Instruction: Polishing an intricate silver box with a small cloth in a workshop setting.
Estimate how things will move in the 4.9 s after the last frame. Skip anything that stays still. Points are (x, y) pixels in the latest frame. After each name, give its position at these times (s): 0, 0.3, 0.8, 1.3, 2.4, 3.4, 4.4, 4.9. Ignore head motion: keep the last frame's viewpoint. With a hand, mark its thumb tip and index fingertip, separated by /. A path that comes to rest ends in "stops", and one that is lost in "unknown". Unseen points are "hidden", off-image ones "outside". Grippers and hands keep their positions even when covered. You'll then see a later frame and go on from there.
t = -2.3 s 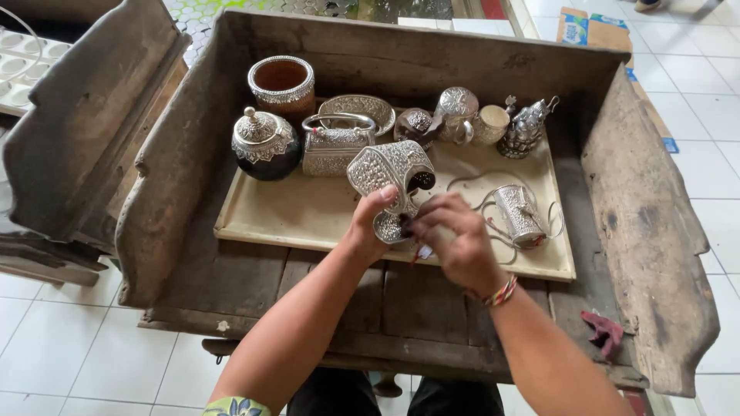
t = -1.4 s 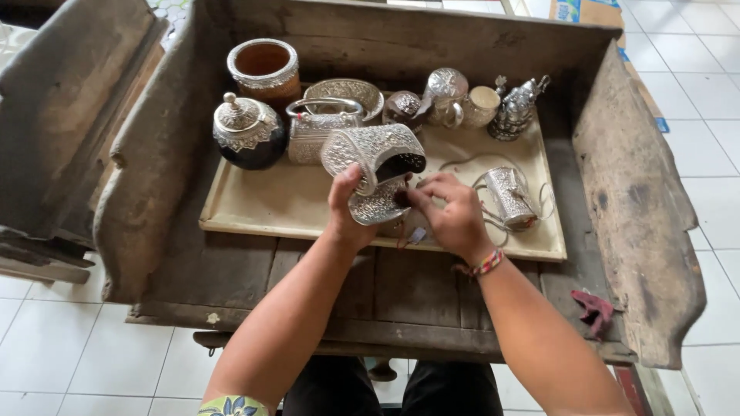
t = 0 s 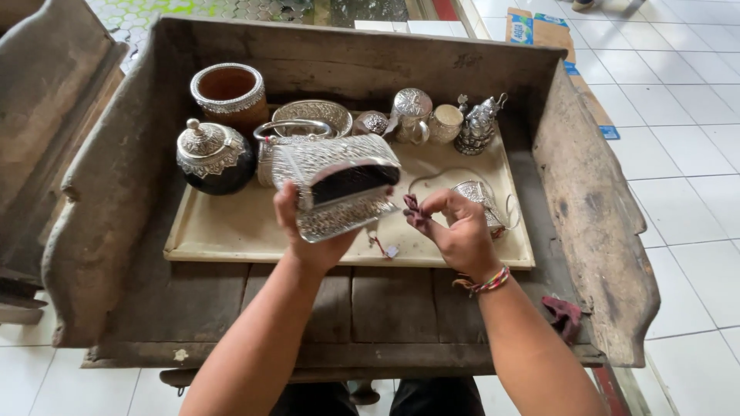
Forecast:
ornate silver clutch box with flap lid: (335, 183) (325, 180) (336, 184) (338, 185) (336, 185) (370, 192) (389, 216) (399, 222)
small maroon polishing cloth: (414, 210) (387, 210) (392, 240) (385, 246) (402, 226) (414, 221) (436, 191) (443, 188)
left hand: (283, 182)/(351, 162) (297, 184)/(335, 151) (302, 194)/(351, 155) (305, 194)/(355, 164) (336, 211)/(372, 172) (402, 255)/(343, 146) (398, 251)/(398, 176) (401, 261)/(407, 186)
right hand: (409, 220)/(416, 214) (391, 213)/(386, 202) (390, 228)/(395, 237) (391, 229)/(387, 239) (413, 208)/(405, 208) (418, 203)/(416, 202) (466, 191)/(457, 187) (466, 184)/(464, 180)

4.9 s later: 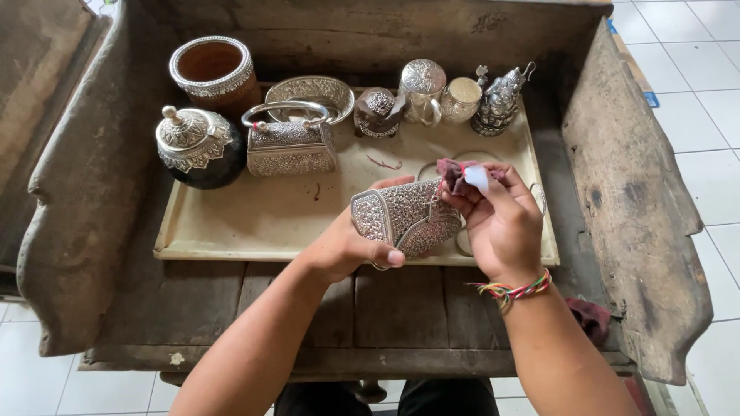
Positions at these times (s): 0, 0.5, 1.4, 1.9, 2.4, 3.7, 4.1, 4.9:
ornate silver clutch box with flap lid: (405, 220) (384, 204) (393, 203) (392, 199) (401, 201) (387, 212) stops
small maroon polishing cloth: (456, 179) (410, 192) (425, 187) (428, 190) (439, 185) (409, 197) (410, 203) (419, 205)
left hand: (406, 266)/(415, 177) (395, 228)/(409, 186) (401, 230)/(408, 188) (402, 254)/(394, 165) (405, 258)/(395, 161) (383, 227)/(391, 174) (382, 222)/(391, 176) (372, 235)/(383, 170)
right hand: (483, 175)/(480, 170) (418, 206)/(413, 190) (426, 195)/(420, 178) (422, 200)/(425, 200) (438, 183)/(439, 186) (411, 194)/(413, 202) (415, 202)/(418, 208) (427, 210)/(432, 199)

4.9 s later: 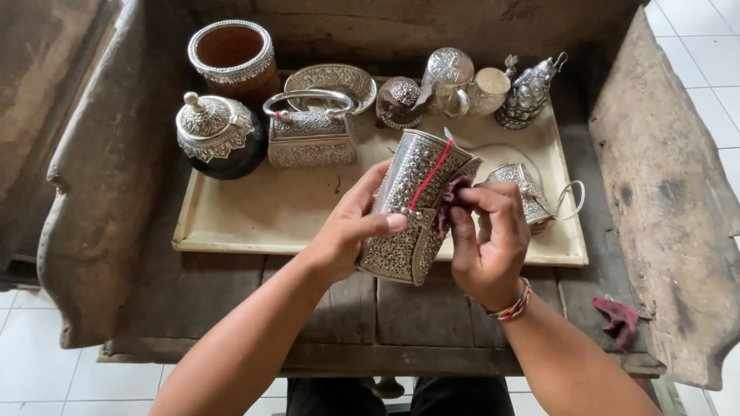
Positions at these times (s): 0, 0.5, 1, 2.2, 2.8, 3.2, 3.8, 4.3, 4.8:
ornate silver clutch box with flap lid: (416, 206) (374, 181) (436, 170) (414, 201) (415, 211) (411, 208) (413, 210) (412, 206) (411, 203)
small maroon polishing cloth: (452, 200) (434, 164) (484, 178) (417, 218) (441, 182) (434, 195) (431, 183) (408, 194) (397, 243)
left hand: (405, 230)/(414, 163) (367, 180)/(372, 145) (455, 157)/(408, 99) (407, 171)/(427, 197) (411, 166)/(425, 197) (406, 166)/(424, 197) (405, 163)/(425, 193) (403, 168)/(426, 190) (399, 158)/(425, 192)
right hand: (462, 205)/(466, 194) (443, 164)/(439, 157) (485, 175)/(479, 161) (424, 217)/(429, 221) (443, 184)/(440, 192) (438, 193)/(440, 200) (437, 180)/(439, 188) (412, 196)/(417, 207) (397, 248)/(407, 252)

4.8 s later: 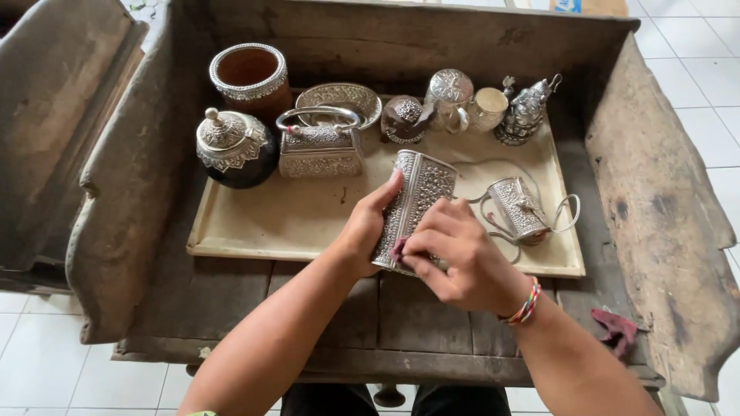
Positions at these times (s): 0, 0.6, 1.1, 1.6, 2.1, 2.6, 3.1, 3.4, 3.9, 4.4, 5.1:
small maroon polishing cloth: (400, 248) (438, 192) (487, 187) (481, 196) (474, 200) (482, 201) (472, 199) (430, 193) (426, 172) (420, 198) (435, 167)
left hand: (403, 170)/(428, 202) (413, 168)/(431, 204) (411, 172)/(433, 207) (413, 171)/(433, 205) (411, 170)/(433, 201) (409, 174)/(426, 194) (408, 170)/(430, 198) (398, 168)/(421, 196) (391, 159)/(420, 189) (385, 161)/(424, 186) (385, 167)/(415, 189)
right hand: (400, 253)/(409, 257) (446, 187)/(447, 196) (474, 186)/(487, 180) (484, 180)/(476, 184) (478, 181)/(467, 181) (472, 192)/(475, 187) (481, 178)/(473, 179) (422, 198)/(423, 195) (414, 219)/(420, 169) (409, 243)/(404, 224) (418, 216)/(416, 178)

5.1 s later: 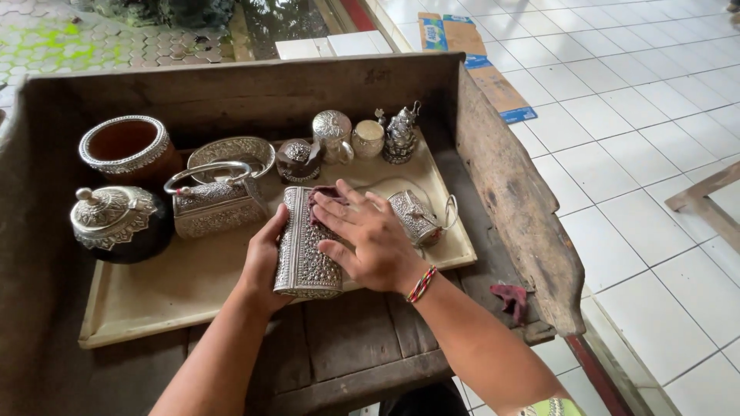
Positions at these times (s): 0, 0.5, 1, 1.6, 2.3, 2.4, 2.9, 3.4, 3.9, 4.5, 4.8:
small maroon polishing cloth: (324, 199) (313, 216) (316, 212) (321, 196) (313, 191) (307, 200) (309, 204) (314, 210) stops
right hand: (317, 246)/(311, 212) (320, 255)/(305, 235) (320, 259)/(308, 228) (316, 239)/(310, 204) (314, 243)/(309, 202) (313, 262)/(298, 219) (315, 251)/(303, 213) (320, 242)/(314, 212) (318, 245)/(312, 216) stops

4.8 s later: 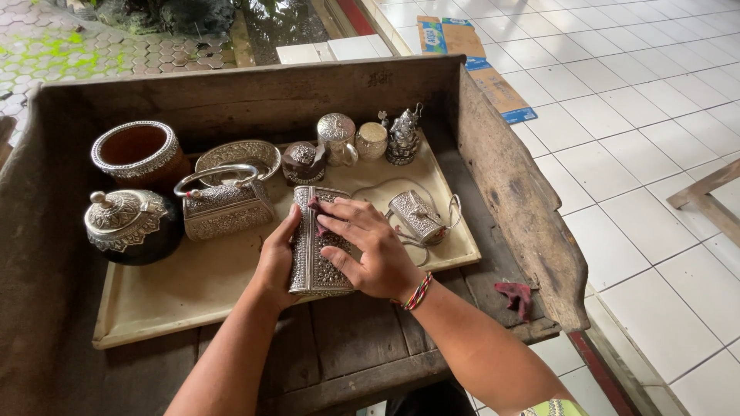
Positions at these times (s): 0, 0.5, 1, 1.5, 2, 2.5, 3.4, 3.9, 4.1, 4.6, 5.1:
small maroon polishing cloth: (318, 214) (308, 236) (309, 234) (311, 220) (301, 236) (318, 192) (335, 200) (313, 211) (325, 189) (315, 209) (323, 193)
left hand: (292, 210)/(327, 220) (290, 214)/(318, 222) (289, 208)/(322, 220) (290, 203)/(321, 219) (287, 212)/(318, 223) (289, 209)/(322, 224) (296, 203)/(324, 223) (279, 207)/(317, 220) stops
right hand: (322, 248)/(316, 219) (314, 269)/(303, 234) (316, 260)/(304, 228) (323, 256)/(314, 232) (319, 279)/(302, 247) (324, 234)/(319, 204) (334, 230)/(335, 213) (323, 263)/(316, 236) (333, 235)/(323, 207) (327, 263)/(308, 231) (326, 249)/(319, 210)

